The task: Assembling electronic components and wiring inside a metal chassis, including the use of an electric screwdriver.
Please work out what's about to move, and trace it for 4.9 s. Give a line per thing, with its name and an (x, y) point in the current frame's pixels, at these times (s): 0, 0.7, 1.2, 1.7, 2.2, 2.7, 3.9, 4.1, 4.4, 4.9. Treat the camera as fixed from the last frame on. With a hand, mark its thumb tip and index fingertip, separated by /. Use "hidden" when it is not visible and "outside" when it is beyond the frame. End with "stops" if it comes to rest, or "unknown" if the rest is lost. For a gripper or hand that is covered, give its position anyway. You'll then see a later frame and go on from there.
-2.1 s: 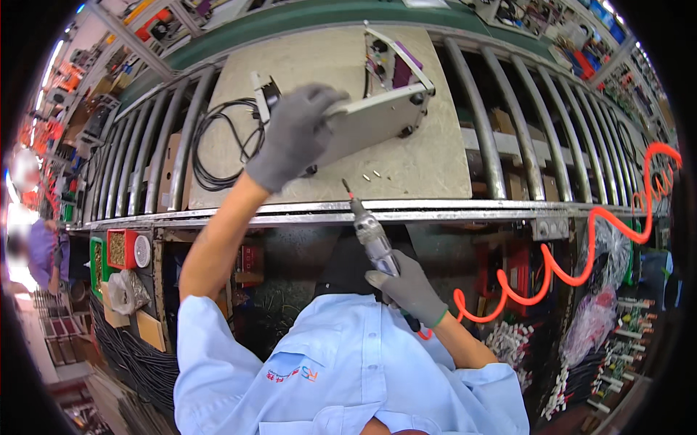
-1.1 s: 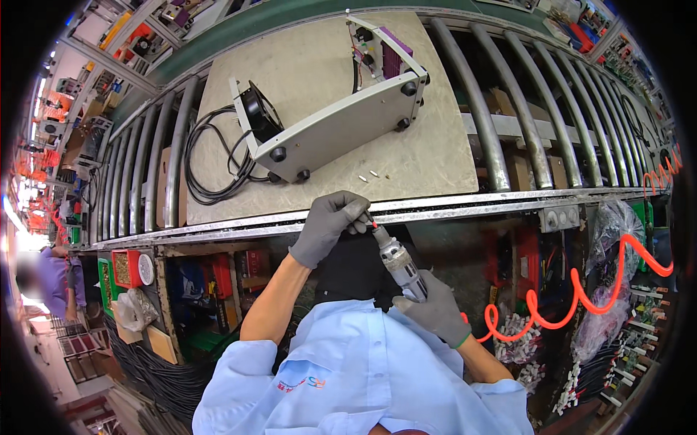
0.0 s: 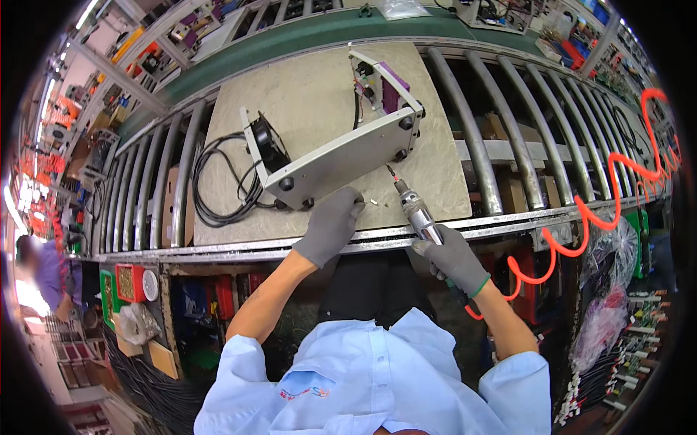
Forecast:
grey metal chassis with fan and power cord: (342, 159) (344, 163) (346, 177) (338, 179) (335, 179) (336, 178) stops
silver power screwdriver with orange coiled hose: (420, 220) (415, 210) (407, 233) (400, 237) (398, 237) (395, 236) (396, 227) (416, 246) (422, 258) (403, 267)
left hand: (361, 203)/(358, 198) (371, 137)/(372, 136) (371, 157)/(373, 157) (351, 151)/(349, 149) (341, 148)/(338, 147) (370, 161)/(372, 163) (364, 127)/(364, 123) (371, 131)/(376, 122) (378, 207)/(376, 205) (370, 204)/(375, 217)
right hand: (417, 245)/(424, 247) (414, 238)/(422, 240) (403, 260)/(410, 261) (395, 265)/(402, 267) (393, 265)/(401, 268) (391, 264)/(396, 266) (391, 254)/(396, 258) (410, 277)/(416, 276) (414, 289)/(422, 288) (396, 303)/(406, 296)

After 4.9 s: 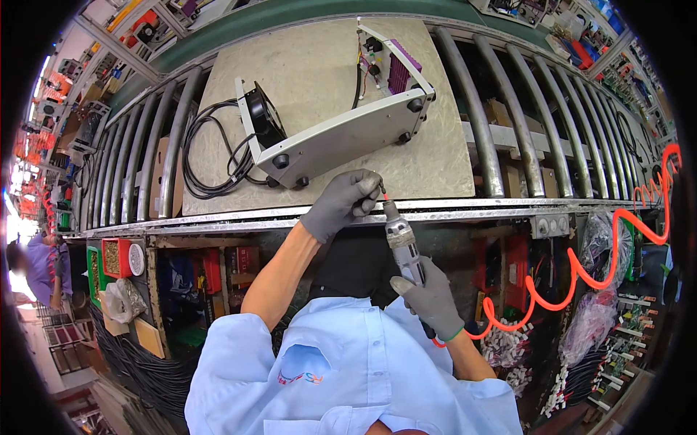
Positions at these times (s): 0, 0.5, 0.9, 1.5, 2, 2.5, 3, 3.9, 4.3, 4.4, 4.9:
grey metal chassis with fan and power cord: (341, 139) (341, 139) (341, 139) (341, 139) (349, 136) (355, 137) (354, 137) (350, 137) (349, 137) (348, 136) (342, 138)
silver power screwdriver with orange coiled hose: (403, 244) (391, 256) (409, 242) (357, 238) (347, 226) (343, 223) (341, 226) (341, 225) (336, 226) (335, 226) (367, 252)
small metal screw: (380, 183) (368, 197) (392, 177) (330, 179) (317, 172) (317, 171) (312, 172) (315, 171) hidden hidden hidden
small silver standoff: (370, 173) (370, 173) (375, 170) (317, 139) hidden hidden hidden hidden hidden hidden hidden
left hand: (374, 176)/(377, 189) (363, 186)/(372, 192) (373, 176)/(374, 172) (296, 153)/(309, 137) (326, 131)/(322, 126) (342, 134)/(336, 134) (342, 136)/(336, 139) (331, 138)/(325, 137) (333, 135)/(323, 134) (332, 134)/(322, 134) (330, 112)/(318, 114)
right hand: (395, 281)/(404, 274) (388, 292)/(393, 285) (396, 278)/(403, 271) (351, 266)/(359, 263) (344, 258)/(351, 255) (340, 255)/(348, 257) (341, 256)/(347, 258) (339, 254)/(343, 258) (332, 251)/(337, 258) (332, 251)/(336, 258) (377, 289)/(383, 271)

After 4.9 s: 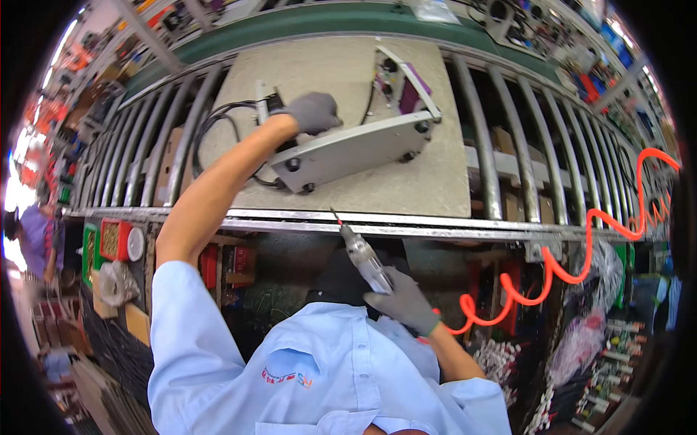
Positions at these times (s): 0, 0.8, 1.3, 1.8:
grey metal chassis with fan and power cord: (353, 150) (362, 111) (357, 156) (361, 152)
silver power screwdriver with orange coiled hose: (365, 261) (536, 257) hidden hidden
left hand: (344, 124)/(332, 124) (352, 120)/(344, 110) (346, 191)/(341, 182) (367, 107)/(355, 106)
right hand: (371, 298)/(378, 281) (536, 272)/(544, 270) (421, 218)/(428, 202) (364, 188)/(360, 178)

